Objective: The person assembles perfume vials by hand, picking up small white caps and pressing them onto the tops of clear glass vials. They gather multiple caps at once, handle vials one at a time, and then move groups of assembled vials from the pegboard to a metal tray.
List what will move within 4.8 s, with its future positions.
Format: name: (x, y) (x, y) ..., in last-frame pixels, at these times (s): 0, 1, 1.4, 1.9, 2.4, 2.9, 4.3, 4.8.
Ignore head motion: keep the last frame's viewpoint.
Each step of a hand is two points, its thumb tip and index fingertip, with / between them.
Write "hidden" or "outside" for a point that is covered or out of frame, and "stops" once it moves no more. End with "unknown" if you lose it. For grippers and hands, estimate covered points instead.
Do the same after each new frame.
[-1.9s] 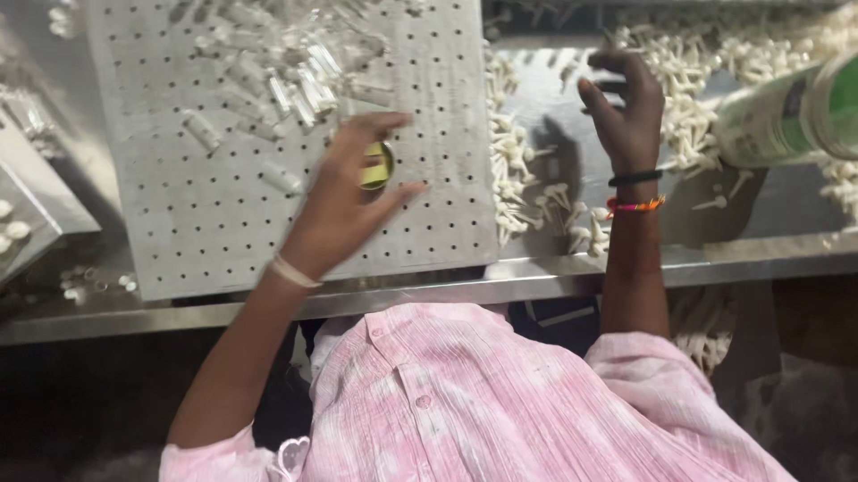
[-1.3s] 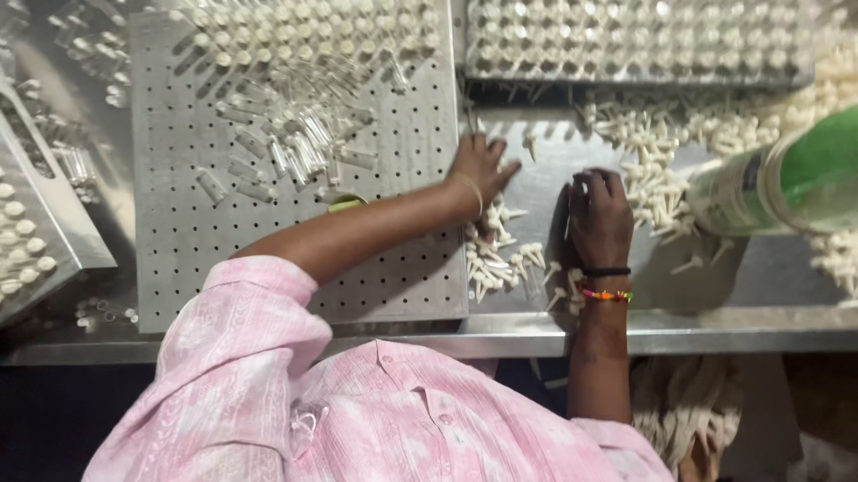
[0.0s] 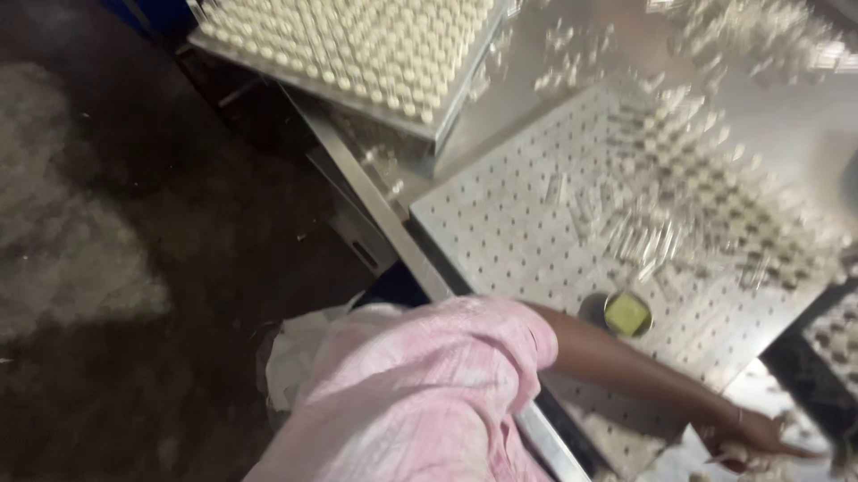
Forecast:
small round tin with yellow-green sponge: (626, 315) (626, 315) (626, 315) (626, 315) (687, 325) (632, 294) (595, 260) (595, 260)
handful of white stemmed caps: (731, 458) outside outside (642, 402) (535, 313) (538, 307) (542, 294) (544, 287)
clear glass vial: hidden hidden (748, 292) (748, 292) (748, 292) hidden (623, 264) hidden
left hand: (814, 447)/(790, 474) outside outside (673, 371)/(689, 390) (541, 280)/(561, 287) (555, 282)/(573, 286) (568, 289)/(580, 289) (554, 273)/(560, 270)
right hand: (762, 448)/(776, 448) outside outside (772, 402)/(786, 384) (665, 368)/(705, 312) (614, 332)/(639, 279) (627, 285)/(637, 273) (657, 235)/(651, 231)

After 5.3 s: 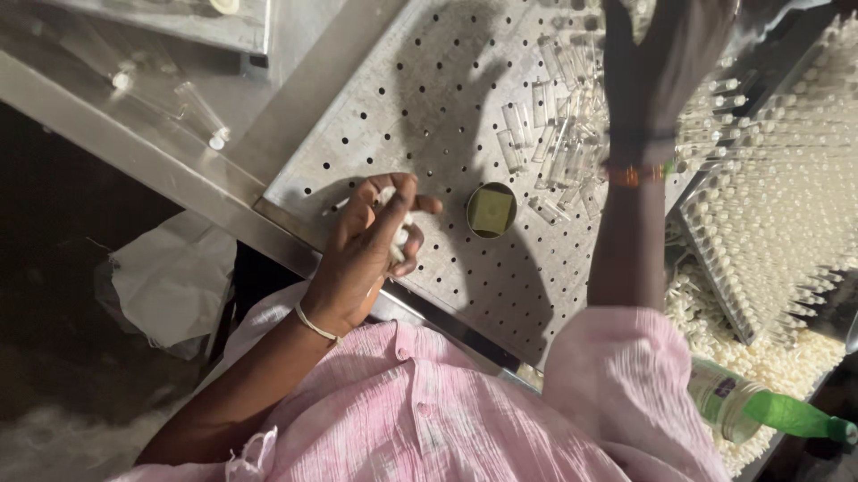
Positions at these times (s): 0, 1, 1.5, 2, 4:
handful of white stemmed caps: (397, 230) (409, 261) (415, 237) (400, 239) (392, 223)
clear glass vial: hidden (496, 216) (509, 159) hidden hidden
left hand: (403, 190)/(415, 180) (441, 224)/(453, 209) (439, 206)/(451, 197) (406, 204)/(427, 178) (397, 198)/(400, 183)

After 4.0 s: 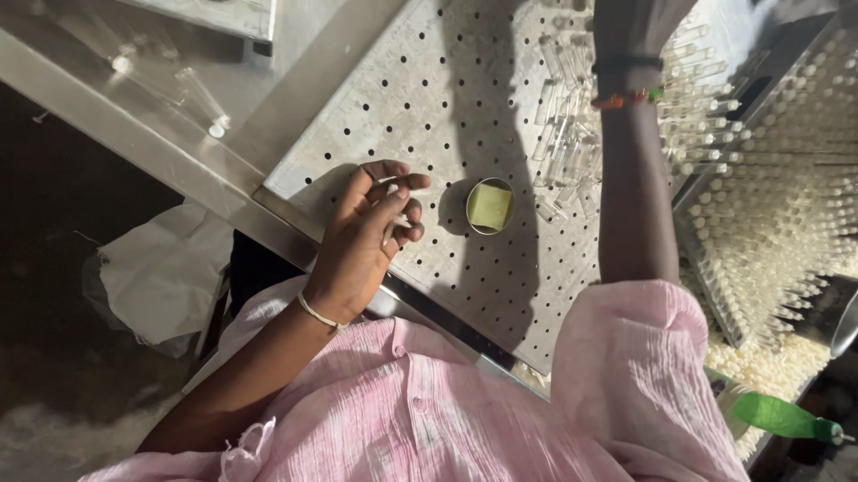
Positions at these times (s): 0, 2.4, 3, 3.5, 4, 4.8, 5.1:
handful of white stemmed caps: (394, 214) (409, 218) (410, 259) (402, 245) (393, 231) (431, 233) (452, 212)
left hand: (401, 189)/(404, 175) (419, 213)/(417, 190) (431, 212)/(451, 197) (442, 220)/(449, 207) (412, 229)/(411, 174) (448, 225)/(438, 212) (435, 221)/(447, 202)
right hand: (577, 11)/outside (571, 47)/(596, 37) (497, 222)/(501, 199) (484, 217)/(482, 208) (574, 17)/outside (540, 108)/(559, 88) (498, 216)/(503, 196)

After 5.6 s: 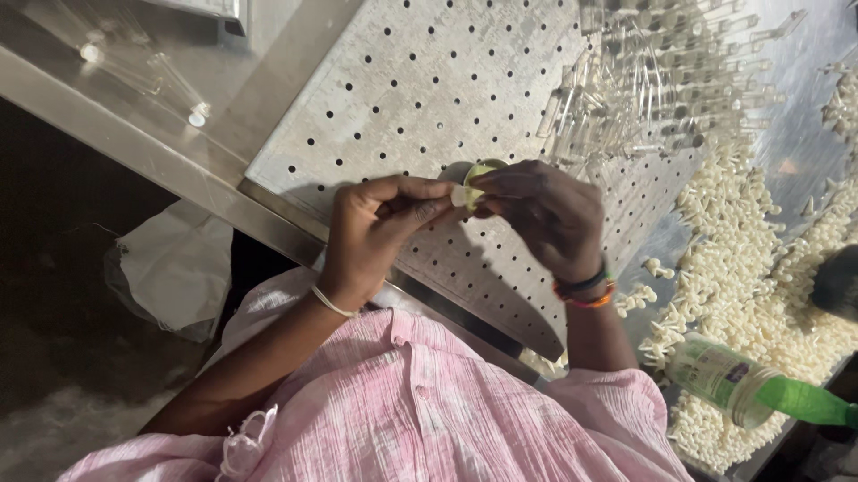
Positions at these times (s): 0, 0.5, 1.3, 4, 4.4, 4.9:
left hand: (439, 204)/(447, 192) (373, 142)/(389, 143) (416, 171)/(432, 151) (373, 178)/(373, 168) (482, 209)/(483, 191) (638, 305)/(639, 310)

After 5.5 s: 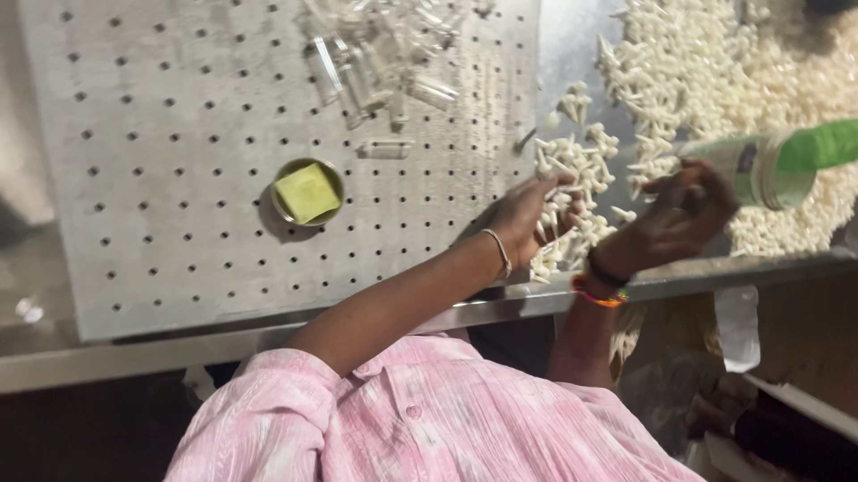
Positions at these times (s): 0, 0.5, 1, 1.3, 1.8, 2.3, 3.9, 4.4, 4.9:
handful of white stemmed caps: (552, 214) (354, 250) (208, 273) (210, 274) (197, 272) (196, 277) (212, 274) (225, 281) (213, 275)
clear glass vial: (386, 149) (413, 124) (358, 152) (371, 145) (323, 132) hidden hidden hidden hidden
left hand: (556, 171)/(572, 175) (349, 232)/(377, 207) (227, 253)/(232, 221) (235, 257)/(241, 231) (212, 248)/(221, 223) (164, 262)/(176, 230) (234, 253)/(240, 244) (189, 251)/(192, 219) (190, 252)/(208, 216)
right hand: (697, 186)/(701, 167) (389, 146)/(373, 121) (304, 192)/(278, 172) (288, 200)/(272, 174) (258, 147)/(243, 132) outside (278, 221)/(267, 204) unknown

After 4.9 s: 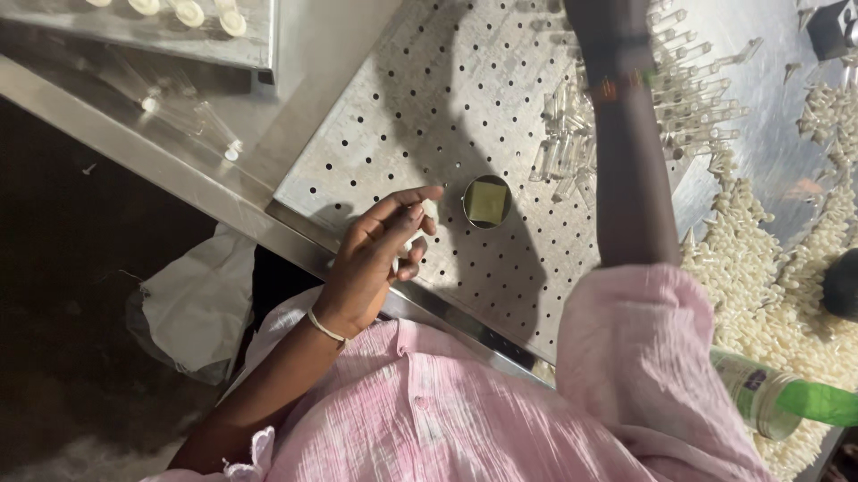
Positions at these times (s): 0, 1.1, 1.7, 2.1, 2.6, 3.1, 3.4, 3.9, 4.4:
handful of white stemmed caps: (409, 238) (418, 246) (396, 215) (395, 203) (406, 209) (401, 220) (398, 225) (392, 236) (394, 217)
clear glass vial: hidden (503, 153) (503, 153) (503, 153) (515, 147) (496, 209) (476, 217) hidden hidden
left hand: (417, 213)/(436, 195) (438, 228)/(448, 217) (407, 209)/(404, 189) (401, 213)/(408, 187) (419, 216)/(423, 197) (428, 219)/(442, 198) (432, 231)/(445, 216) (396, 213)/(395, 175) (404, 222)/(415, 208)
right hand: (583, 7)/(599, 3) (511, 217)/(514, 201) unknown

